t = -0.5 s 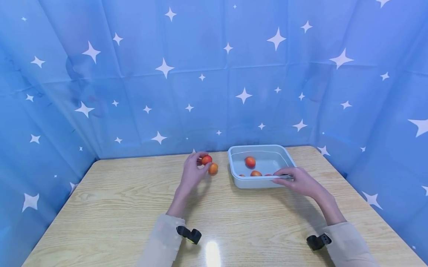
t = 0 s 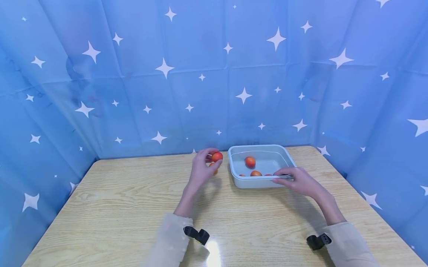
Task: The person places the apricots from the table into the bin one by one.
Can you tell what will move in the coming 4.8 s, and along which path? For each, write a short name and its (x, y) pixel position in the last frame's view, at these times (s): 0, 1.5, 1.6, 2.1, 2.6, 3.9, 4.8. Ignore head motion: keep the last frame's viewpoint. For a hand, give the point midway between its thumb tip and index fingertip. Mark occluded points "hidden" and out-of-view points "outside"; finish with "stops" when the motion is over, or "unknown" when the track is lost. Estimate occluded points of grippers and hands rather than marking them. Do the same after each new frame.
red apricot: (217, 157) (237, 162) stops
orange apricot: (213, 170) (213, 170) (213, 170) (213, 170) (213, 170) (213, 167) (220, 158)
left hand: (225, 157) (245, 158) (243, 157) (233, 158) (227, 160) (220, 167) (227, 158)

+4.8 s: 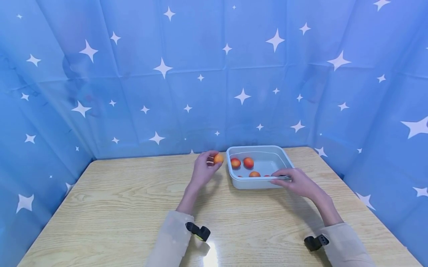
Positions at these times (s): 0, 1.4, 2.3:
orange apricot: (219, 159) (263, 165) (263, 165)
left hand: (225, 159) (250, 161) (243, 160)

